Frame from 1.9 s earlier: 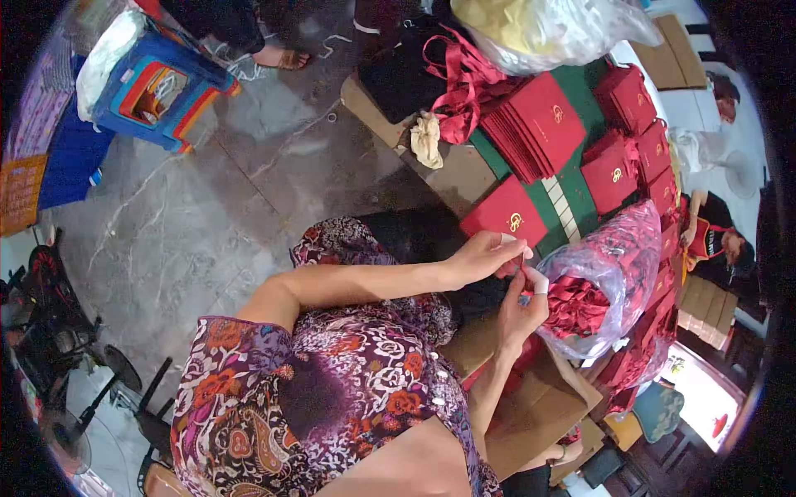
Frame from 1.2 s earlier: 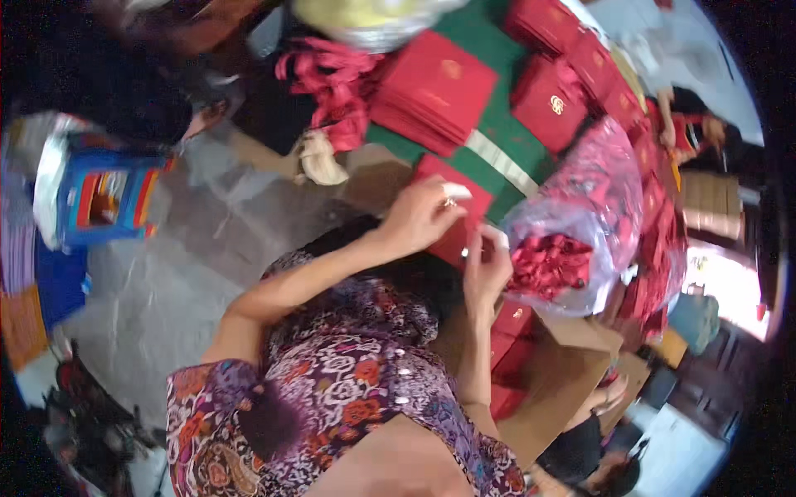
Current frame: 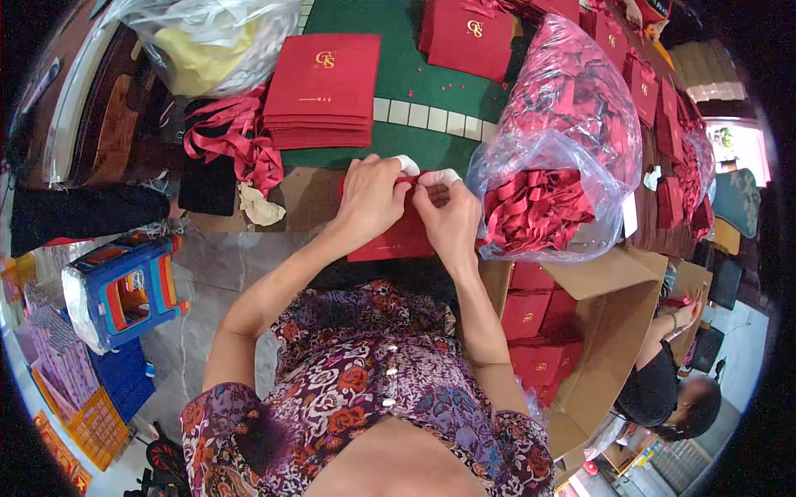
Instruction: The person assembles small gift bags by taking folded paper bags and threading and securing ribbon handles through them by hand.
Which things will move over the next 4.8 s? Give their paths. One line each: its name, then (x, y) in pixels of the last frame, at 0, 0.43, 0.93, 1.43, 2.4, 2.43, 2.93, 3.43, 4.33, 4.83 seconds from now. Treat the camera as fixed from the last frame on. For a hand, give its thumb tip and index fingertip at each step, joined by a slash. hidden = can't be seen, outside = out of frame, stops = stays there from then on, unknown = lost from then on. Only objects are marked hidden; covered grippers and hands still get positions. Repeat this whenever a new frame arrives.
red paper gift bag with gold logo: (391, 216) (397, 223) (393, 225) (367, 221) (383, 208) (384, 208) (388, 202) stops
red satin ribbon: (414, 183) (417, 185) (438, 225) (442, 243) (432, 217) (433, 219) (409, 210) (414, 206) (424, 204) (428, 184)
left hand: (404, 184)/(407, 171) (407, 186)/(411, 173) (413, 202)/(411, 186) (411, 217)/(414, 212) (404, 177)/(401, 166) (405, 175)/(404, 163) (393, 223)/(413, 227) (395, 244)/(402, 236) (367, 218)/(363, 216) (353, 175)/(354, 150)
right hand: (421, 186)/(426, 181) (421, 188)/(432, 178) (440, 176)/(439, 173) (424, 208)/(417, 197) (446, 239)/(453, 229) (445, 241)/(448, 232) (413, 176)/(402, 158) (424, 243)/(430, 219) (373, 234)/(376, 208) (392, 195)/(395, 187)

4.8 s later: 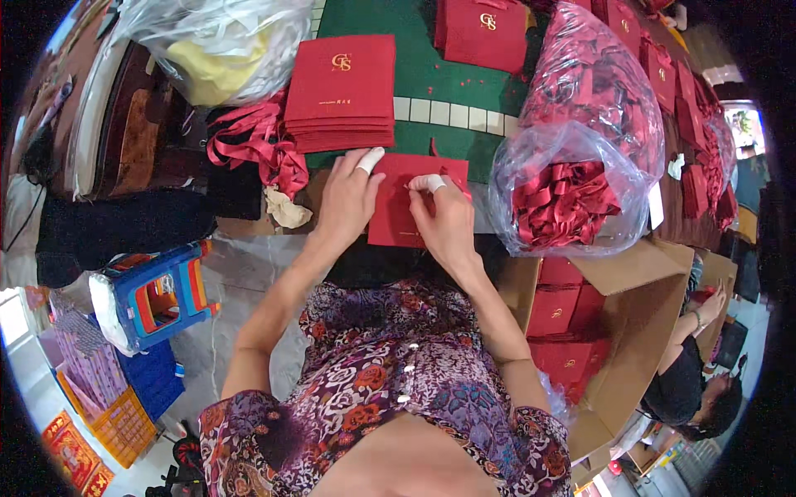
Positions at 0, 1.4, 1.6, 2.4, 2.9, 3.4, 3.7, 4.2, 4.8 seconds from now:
red paper gift bag with gold logo: (415, 201) (428, 213) (430, 220) (432, 226) (427, 228) (421, 222) (422, 222) (416, 225) (395, 213)
red satin ribbon: (453, 181) (435, 220) (435, 221) (447, 234) (442, 237) (444, 232) (443, 234) (436, 237) (411, 155)
left hand: (378, 175)/(377, 150) (411, 195)/(399, 181) (414, 204)/(405, 188) (411, 197)/(404, 185) (417, 176)/(407, 164) (421, 168)/(413, 167) (419, 174)/(413, 167) (397, 228)/(378, 182) (382, 229)/(369, 183)
right hand: (417, 193)/(420, 185) (436, 189)/(435, 172) (437, 179)/(437, 170) (432, 147)/(430, 150) (439, 171)/(446, 166) (444, 160)/(441, 152) (442, 160)/(438, 159) (451, 141)/(445, 144) (418, 181)/(440, 158)

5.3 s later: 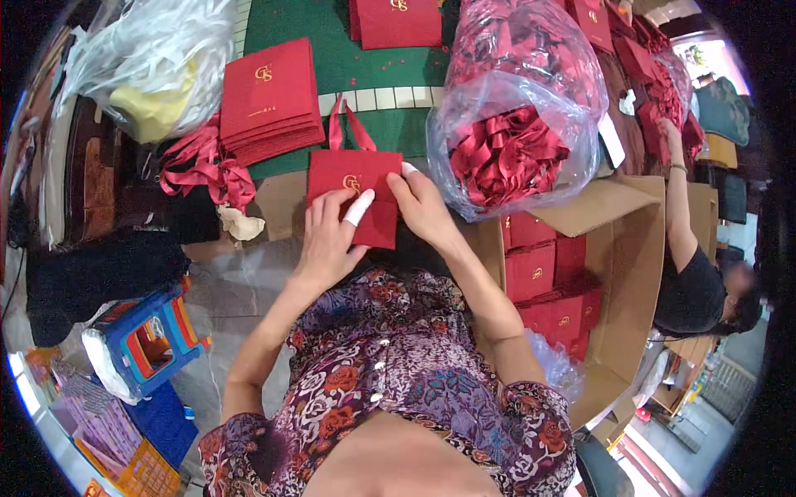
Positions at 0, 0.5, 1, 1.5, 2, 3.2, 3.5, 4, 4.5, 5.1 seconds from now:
red paper gift bag with gold logo: (354, 198) (367, 197) (365, 199) (362, 197) (362, 197) (370, 212) (367, 210) (360, 210) (352, 213) (352, 205)
red satin ribbon: hidden hidden (474, 166) (430, 180) (417, 189) (440, 175) (443, 178) (399, 205) stops
left hand: (366, 248)/(370, 192) (383, 247)/(386, 194) (389, 245)/(382, 195) (401, 235)/(398, 223) (365, 228)/(363, 219) (364, 184)/(360, 170) (364, 185)/(362, 172) (369, 198)/(368, 190) (376, 204)/(363, 191) (359, 174)/(347, 165)
right hand: (393, 177)/(385, 167) (466, 182)/(469, 174) (467, 181)/(471, 174) (398, 215)/(404, 209) (391, 222)/(401, 209) (382, 180)/(385, 170) (385, 181)/(388, 172) (386, 176)/(389, 173) (375, 161)/(376, 163) (407, 227)/(409, 213)

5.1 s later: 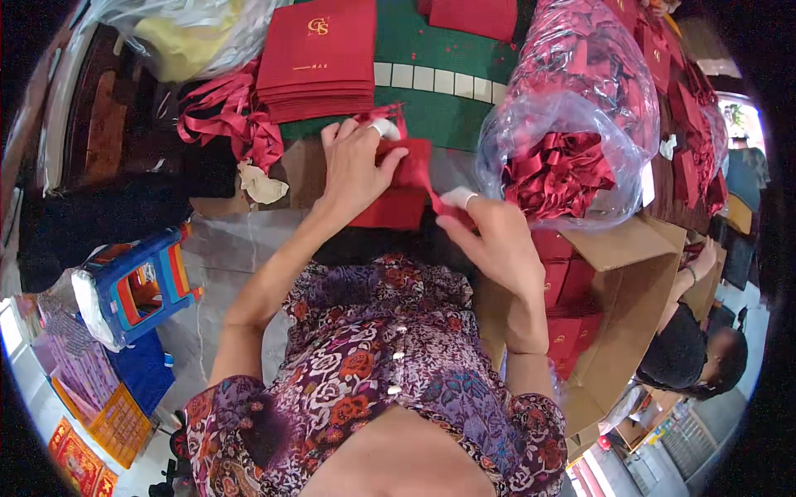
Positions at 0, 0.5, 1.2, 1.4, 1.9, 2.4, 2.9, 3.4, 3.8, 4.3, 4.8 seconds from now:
red paper gift bag with gold logo: (388, 185) (381, 184) (369, 186) (369, 186) (369, 186) (367, 189) (381, 192) (383, 188) (386, 189) (393, 194) (398, 197)
red satin ribbon: (434, 199) (402, 149) (413, 133) (381, 173) (376, 176) (379, 165) (385, 165) (386, 172) (389, 171) (399, 191) (395, 187)
left hand: (401, 153)/(391, 141) (389, 169)/(387, 138) (380, 184)/(381, 173) (359, 161)/(379, 158) (368, 188)/(354, 161) (336, 166)/(332, 139) (358, 167)/(359, 155) (354, 164)/(354, 155) (357, 170)/(357, 158) (374, 181)/(367, 167) (373, 179)/(371, 169)
right hand: (444, 222)/(449, 207) (406, 163)/(404, 146) (401, 153)/(394, 159) (385, 198)/(392, 189) (376, 188)/(378, 171) (378, 171)/(378, 159) (381, 167)/(386, 161) (373, 164)/(380, 158) (372, 162)/(379, 159) (391, 153)/(395, 146) (389, 149)/(391, 149)

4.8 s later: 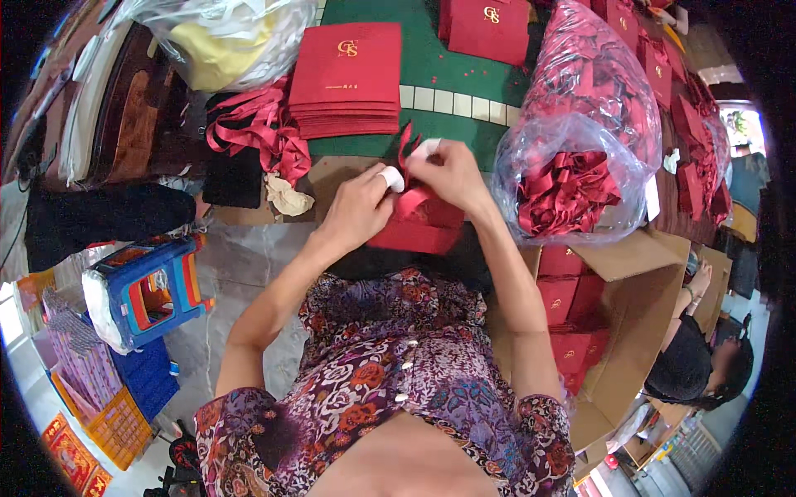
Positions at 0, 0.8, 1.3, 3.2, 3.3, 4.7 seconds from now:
red paper gift bag with gold logo: (417, 214) (415, 212) (411, 213) (479, 30) stops
red paper gift bag with gold logo: (346, 62) (346, 62) (346, 62) (346, 62) (346, 62) (423, 192)
red satin ribbon: (413, 205) (411, 218) (407, 210) (484, 1) stops
left hand: (394, 197)/(392, 187) (408, 159)/(392, 149) (408, 158)/(403, 147) (469, 29)/(446, 9) (467, 31)/(442, 9) (429, 163)/(425, 146)
right hand: (408, 169)/(410, 169) (435, 151)/(443, 147) (424, 155)/(419, 148) (463, 237)/(457, 226) (464, 238)/(458, 227) (476, 214)/(477, 205)

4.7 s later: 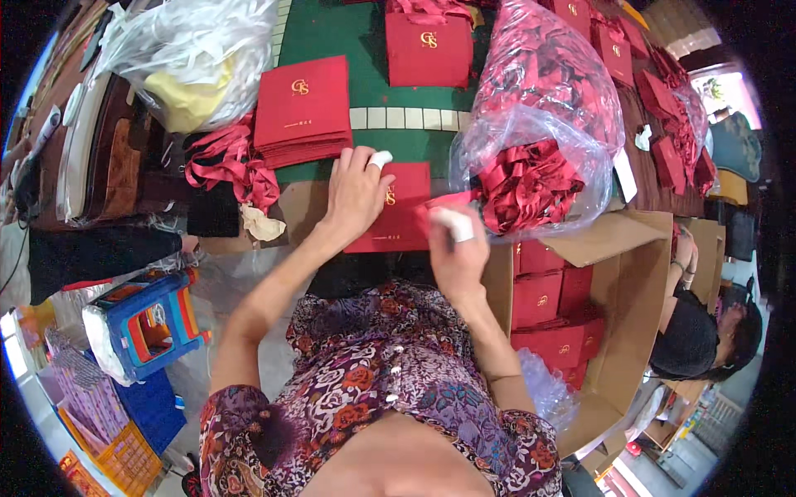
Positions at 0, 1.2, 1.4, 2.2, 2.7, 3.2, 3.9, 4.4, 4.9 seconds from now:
red paper gift bag with gold logo: (387, 206) (386, 206) (389, 208) (389, 212) (388, 219) (368, 222) (377, 216) (386, 207) (387, 204)
red satin ribbon: (450, 201) (401, 239) (412, 239) (408, 234) (414, 234) (404, 242) (393, 219) (407, 217) (402, 210)
left hand: (390, 178)/(384, 163) (400, 204)/(400, 192) (392, 189)/(389, 160) (394, 186)/(398, 174) (397, 191)/(393, 179) (397, 206)/(403, 199) (386, 186)/(381, 175) (399, 173)/(392, 163) (372, 184)/(369, 168)
right hand: (436, 220)/(433, 211) (422, 198)/(423, 194) (423, 190)/(427, 188) (413, 181)/(419, 176) (417, 185)/(419, 179) (417, 195)/(419, 195) (419, 219)/(430, 211) (420, 251)/(412, 239) (390, 246)/(403, 241)

